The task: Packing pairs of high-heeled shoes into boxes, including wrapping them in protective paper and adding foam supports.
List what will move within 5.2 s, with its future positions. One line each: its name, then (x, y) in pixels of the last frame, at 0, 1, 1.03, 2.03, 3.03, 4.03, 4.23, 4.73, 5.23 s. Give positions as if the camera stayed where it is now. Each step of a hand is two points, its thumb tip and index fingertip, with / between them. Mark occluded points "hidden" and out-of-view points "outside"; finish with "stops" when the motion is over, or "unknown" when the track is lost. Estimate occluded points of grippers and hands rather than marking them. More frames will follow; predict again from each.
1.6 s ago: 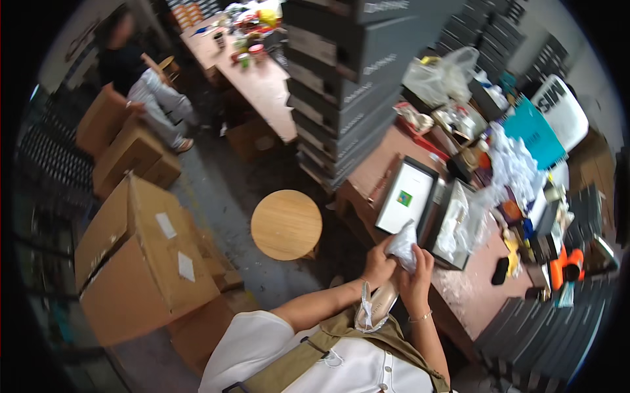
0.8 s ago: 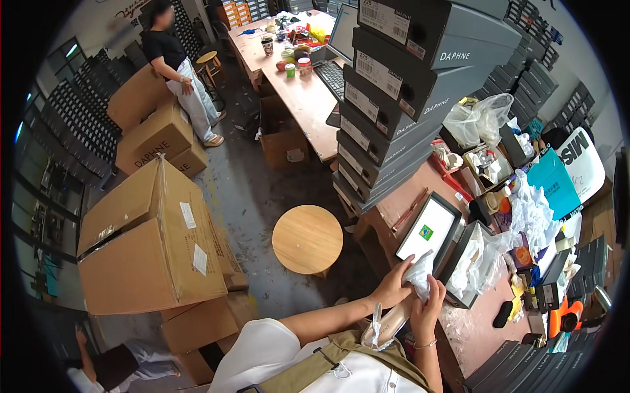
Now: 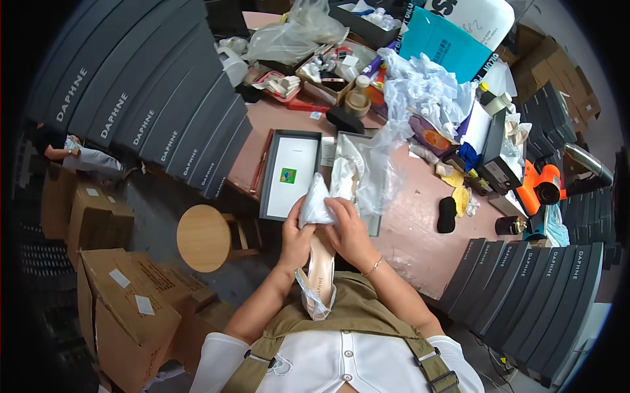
high-heeled shoe with white-wrapped toe: (319, 246) (329, 204) (331, 207) (360, 259) (385, 284) (408, 232) stops
dark red folding fan: (262, 160) (262, 160) (262, 160) (262, 160) (262, 160) (261, 149) (283, 189) (264, 280) (190, 291)
left hand: (313, 220)/(307, 199) (322, 208)/(328, 211) (320, 207)/(327, 209) (339, 248)/(338, 248) (395, 262)/(394, 255) (259, 181)/(256, 182) (273, 227)/(272, 227) (279, 302)/(286, 301) (222, 306)/(230, 304)
right hand: (327, 225)/(330, 200) (378, 200)/(379, 192) (377, 205)/(379, 198) (398, 298)/(403, 292) (378, 326)/(400, 302) (367, 244)/(375, 221) (316, 214)/(319, 186) (260, 273)/(260, 279) (192, 288)/(195, 293)

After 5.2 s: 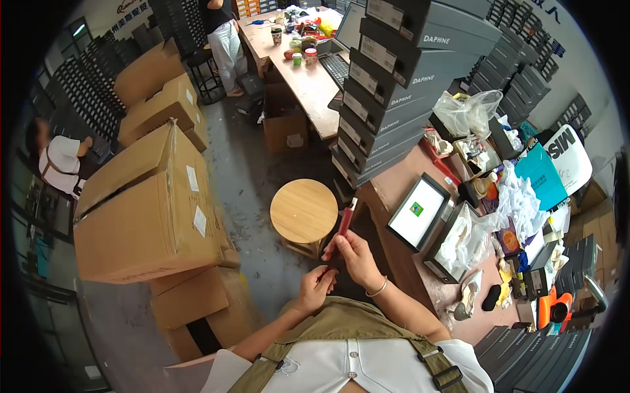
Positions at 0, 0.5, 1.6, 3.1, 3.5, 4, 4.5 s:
dark red folding fan: (341, 236) (293, 231) (263, 114) (262, 117) (351, 197) (388, 229) (450, 203)
left hand: (332, 270)/(337, 273) (306, 250)/(310, 245) (266, 138)/(268, 137) (263, 134)/(261, 136) (324, 223)/(327, 223) (351, 249)/(351, 252) (415, 223)/(418, 220)
right hand: (340, 235)/(333, 242) (299, 235)/(295, 240) (335, 224)/(333, 219) (323, 227)/(323, 224) (353, 204)/(354, 200) (472, 258)/(471, 248) (536, 327)/(540, 320)

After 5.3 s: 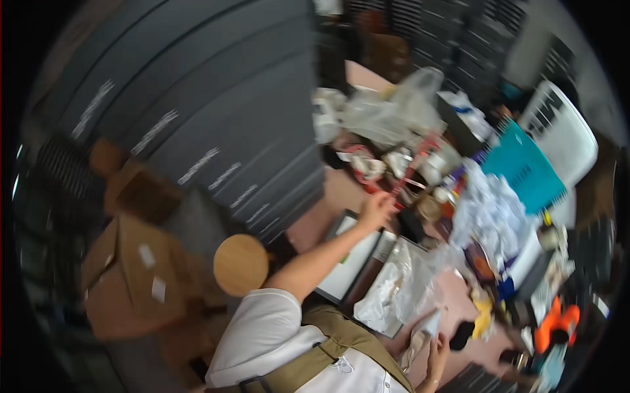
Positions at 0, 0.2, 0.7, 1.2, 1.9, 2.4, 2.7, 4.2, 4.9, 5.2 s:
dark red folding fan: (411, 172) (403, 193) (439, 221) (450, 328) (378, 376) outside outside (319, 284) (279, 270) (284, 258)
left hand: (392, 200)/(393, 200) (379, 227)/(381, 223) (408, 261)/(409, 261) (408, 327)/(408, 326) (376, 377)/(374, 377) outside outside (329, 319)/(331, 323) (279, 299)/(286, 303) (286, 289)/(290, 293)
right hand: (431, 340)/(438, 333) (420, 335)/(428, 325) (425, 346)/(431, 340) (428, 329)/(420, 325) (348, 363)/(339, 361) outside/(288, 391) outside (328, 332)/(323, 336) (280, 307)/(276, 313) (285, 311)/(280, 318)

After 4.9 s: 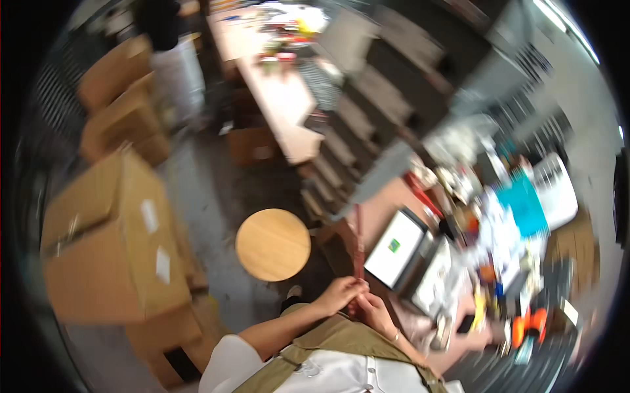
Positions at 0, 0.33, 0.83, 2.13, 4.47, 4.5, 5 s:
sparkly silver high-heeled shoe: (433, 280) (433, 280) (433, 280) (422, 273) (418, 328) stops
dark red folding fan: (358, 255) (363, 242) (407, 226) (431, 191) stops
translucent white wrapping sheet: (448, 285) (448, 285) (448, 285) (439, 276) (440, 271) (438, 268) (441, 288)
left hand: (362, 285)/(365, 290) (363, 275)/(363, 279) (399, 259)/(401, 255) (418, 293)/(424, 283) (424, 321)/(429, 312) (425, 318)/(430, 310) (429, 308)/(430, 319)
right hand: (359, 294)/(352, 301) (371, 298)/(359, 306) (456, 330)/(450, 331) (422, 287)/(420, 282) (461, 276)/(467, 276) (463, 276)/(463, 280) (454, 296)/(449, 289)

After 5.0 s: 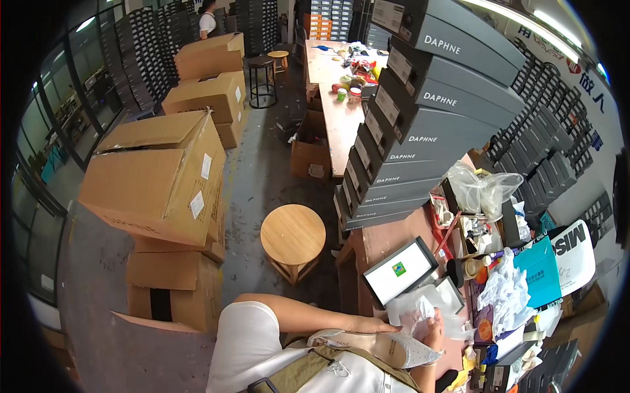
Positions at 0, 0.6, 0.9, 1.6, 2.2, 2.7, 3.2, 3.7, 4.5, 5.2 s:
sparkly silver high-heeled shoe: (382, 347) (373, 340) (371, 356) (312, 340) (311, 341) (320, 341) (311, 333) (290, 325) (409, 348) (414, 330)
translucent white wrapping sheet: (421, 311) (399, 307) (390, 324) (309, 306) (323, 282) (320, 285) (312, 282) (315, 290) (420, 320) (411, 314)
left hand: (401, 326)/(400, 343) (384, 303)/(390, 305) (378, 335)/(384, 337) (297, 293)/(307, 302) (310, 303)/(308, 279) (313, 304)/(319, 302) (288, 294)/(297, 293) (285, 316)/(299, 317) (411, 339)/(417, 334) (424, 321)/(420, 318)
right hand: (430, 320)/(428, 312) (416, 337)/(423, 328) (407, 325)/(408, 302) (325, 308)/(319, 293) (331, 308)/(327, 297) (327, 312)/(334, 289) (350, 303)/(353, 287) (362, 312)/(366, 306) (416, 336)/(418, 332) (444, 299)/(436, 297)

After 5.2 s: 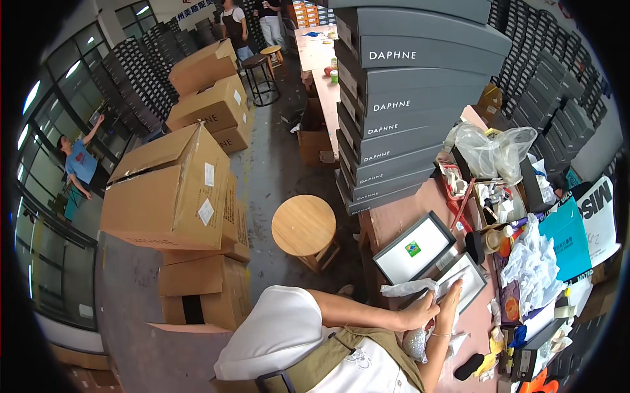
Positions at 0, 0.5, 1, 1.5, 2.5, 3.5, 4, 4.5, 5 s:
sparkly silver high-heeled shoe: (428, 316) (425, 311) (443, 317) (421, 253) (418, 239) (418, 239) (418, 239) (418, 239) (406, 240)
translucent white wrapping sheet: (423, 300) (434, 312) (463, 308) (484, 313) (432, 304) (432, 299) (426, 299) (416, 282) (470, 292)
left hand: (437, 307)/(433, 304) (428, 313)/(431, 299) (458, 310)/(460, 316) (436, 257)/(433, 226) (411, 264)/(411, 263) (406, 251)/(409, 250) (403, 243)/(409, 243) (399, 243)/(403, 242) (395, 252)/(399, 246)
right hand: (459, 281)/(453, 278) (466, 315)/(464, 305) (474, 321)/(477, 311) (488, 319)/(491, 311) (458, 337)/(472, 339) (475, 350)/(478, 341) (443, 315)/(447, 313) (436, 301)/(439, 295) (480, 311)/(482, 307)

